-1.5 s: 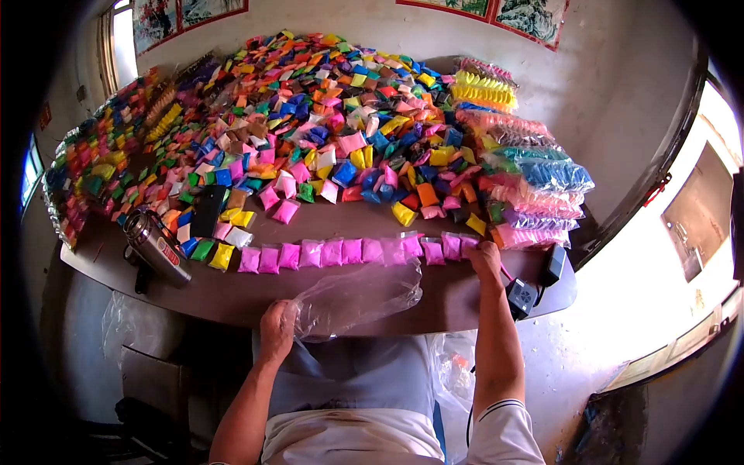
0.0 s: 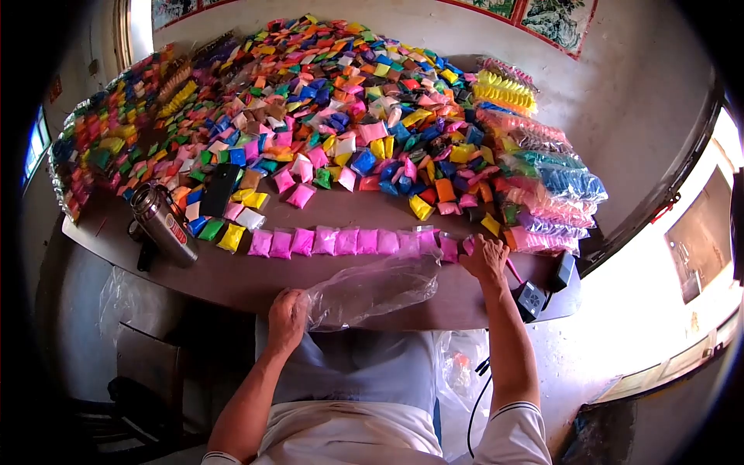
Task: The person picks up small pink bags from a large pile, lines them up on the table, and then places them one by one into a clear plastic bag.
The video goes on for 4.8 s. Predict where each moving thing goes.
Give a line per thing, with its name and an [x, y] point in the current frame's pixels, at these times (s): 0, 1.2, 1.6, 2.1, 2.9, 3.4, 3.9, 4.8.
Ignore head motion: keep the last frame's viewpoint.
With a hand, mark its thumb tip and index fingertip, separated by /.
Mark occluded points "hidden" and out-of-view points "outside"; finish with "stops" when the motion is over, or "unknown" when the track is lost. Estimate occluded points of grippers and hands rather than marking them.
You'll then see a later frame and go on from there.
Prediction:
small pink packet: hidden [335, 292] [326, 303] [327, 312] stops
small pink packet: [468, 245] [334, 298] [326, 307] [324, 315] stops
small pink packet: [449, 248] [449, 248] [449, 248] [449, 248] [449, 248] [453, 247] [431, 236] [374, 305]
small pink packet: [428, 242] [428, 242] [428, 242] [428, 242] [428, 242] [428, 242] [427, 243] [368, 309]
right hand: [468, 250]/[478, 242] [335, 305]/[346, 288] [323, 315]/[333, 299] [325, 321]/[336, 307] [449, 268]/[449, 262] [449, 248]/[456, 246] [425, 239]/[432, 230] [366, 321]/[380, 283]

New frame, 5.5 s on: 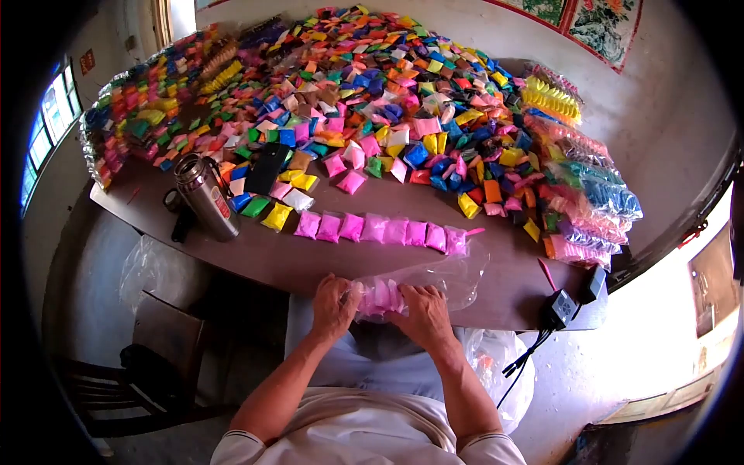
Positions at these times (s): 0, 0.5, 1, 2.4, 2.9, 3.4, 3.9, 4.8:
clear plastic bag: [421, 285] [421, 292] [417, 294] [420, 295] [421, 292] [414, 293] [410, 293] [400, 286]
small pink packet: [456, 242] [456, 242] [456, 242] [443, 236] [531, 266] [430, 292] [429, 284] [430, 281]
small pink packet: [436, 237] [436, 237] [436, 237] [436, 242] [517, 274] [416, 295] [415, 291] [416, 288]
right hand: [393, 313]/[403, 288] [390, 311]/[404, 291] [421, 309]/[426, 290] [437, 240]/[442, 221] [521, 273]/[527, 248] [422, 294]/[436, 282] [427, 284]/[429, 278] [421, 288]/[434, 272]

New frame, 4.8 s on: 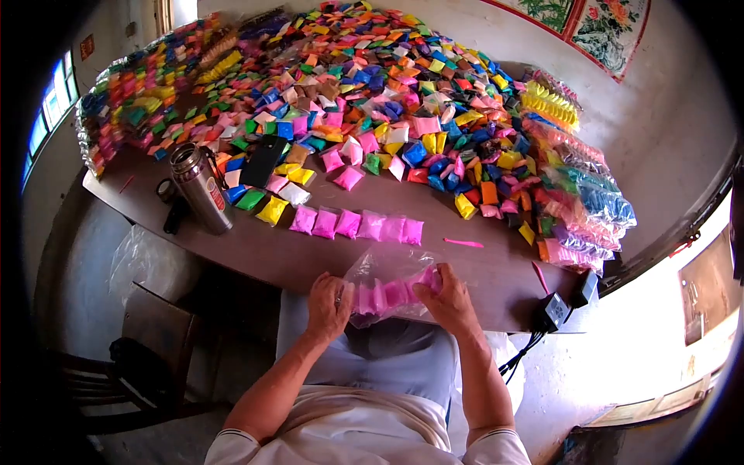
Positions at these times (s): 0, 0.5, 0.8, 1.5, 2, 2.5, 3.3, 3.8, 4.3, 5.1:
clear plastic bag: [398, 285] [398, 285] [394, 283] [401, 291] [404, 289] [412, 291] [410, 295] [415, 289] [406, 295] [406, 289]
small pink packet: [428, 280] [424, 279] [426, 277] [423, 287] [417, 282] [418, 288] [411, 300] stops
small pink packet: [414, 287] [412, 285] [414, 282] [410, 295] [404, 291] [409, 294] [399, 299] stops
right hand: [418, 287]/[432, 272] [417, 287]/[427, 266] [418, 286]/[425, 262] [418, 292]/[422, 285] [421, 275]/[411, 273] [410, 291]/[422, 279] [399, 305]/[409, 285] [378, 301]/[398, 289] [442, 216]/[444, 208] [406, 227]/[407, 209]

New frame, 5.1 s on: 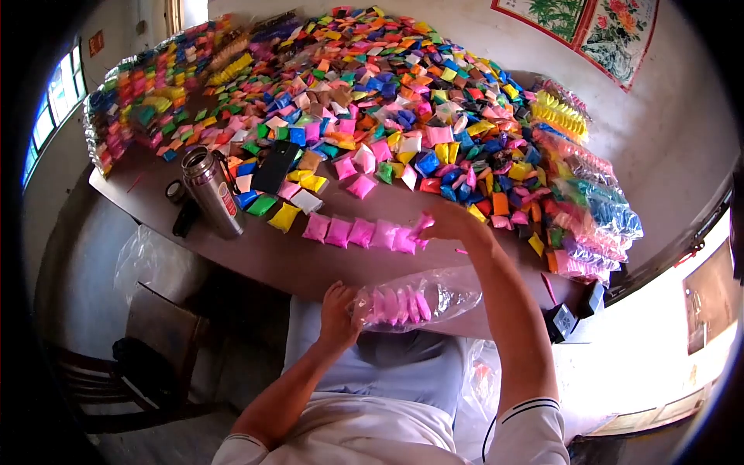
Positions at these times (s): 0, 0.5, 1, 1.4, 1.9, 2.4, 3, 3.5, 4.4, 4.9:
clear plastic bag: [418, 300] [413, 301] [426, 300] [421, 299] [419, 302] [421, 303] [414, 305] [399, 306] [408, 305] [424, 304]
small pink packet: [421, 230] [422, 233] [471, 304] [451, 292] [444, 298] stops
small pink packet: [405, 241] [417, 240] [462, 312] [446, 296] [437, 302] [432, 302] [431, 302] [427, 301] [432, 302] [435, 302]
small pink packet: [385, 235] [385, 235] [385, 235] [385, 235] [385, 235] [385, 235] [385, 235] [382, 237] [398, 232] [489, 308]
small pink packet: [362, 234] [362, 234] [362, 234] [362, 234] [362, 234] [362, 234] [362, 234] [362, 234] [394, 240] [479, 315]
right hand: [419, 237]/[420, 219] [417, 245]/[420, 222] [462, 320]/[468, 298] [442, 300]/[456, 288] [438, 303]/[451, 296] [438, 308]/[447, 307] [437, 238]/[434, 236] [385, 240]/[390, 228] [394, 237]/[392, 218] [485, 328]/[487, 300]

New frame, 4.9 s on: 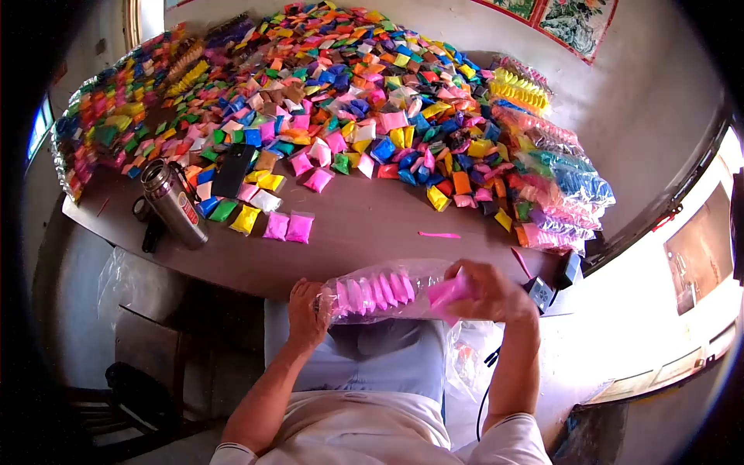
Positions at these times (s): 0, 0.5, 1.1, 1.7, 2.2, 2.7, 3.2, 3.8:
clear plastic bag: [389, 291] [384, 289] [388, 290] [381, 294] [364, 300] [384, 292] stops
small pink packet: [452, 288] [423, 279] stops
small pink packet: [442, 296] [415, 283] stops
small pink packet: [300, 229] [300, 229] [300, 229] [300, 229] [299, 231] [443, 262] [443, 275] [436, 280]
right hand: [451, 309]/[450, 280] [418, 284]/[434, 271] [431, 287]/[436, 286] [345, 201]/[340, 197] [302, 227]/[306, 217] [445, 269]/[451, 253] [448, 277]/[454, 276] [439, 280]/[443, 278]

